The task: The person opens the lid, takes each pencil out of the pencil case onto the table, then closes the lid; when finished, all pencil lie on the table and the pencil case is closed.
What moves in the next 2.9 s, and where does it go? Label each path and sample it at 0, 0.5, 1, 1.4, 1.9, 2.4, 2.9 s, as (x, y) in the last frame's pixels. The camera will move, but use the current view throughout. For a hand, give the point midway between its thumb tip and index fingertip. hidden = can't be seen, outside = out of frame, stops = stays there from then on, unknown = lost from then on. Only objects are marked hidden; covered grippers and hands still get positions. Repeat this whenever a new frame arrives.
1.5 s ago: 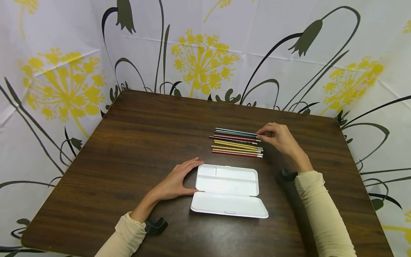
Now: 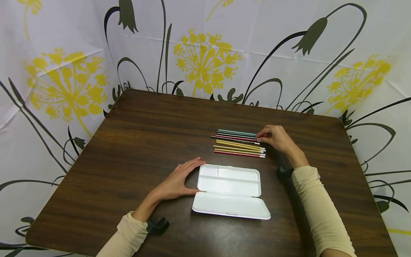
white pencil case: (230, 192) (230, 192) (230, 192) (229, 192) (229, 191) (231, 182) (229, 179)
right hand: (248, 139) (253, 153) (253, 191) (254, 211) (260, 213) (258, 182) (249, 171)

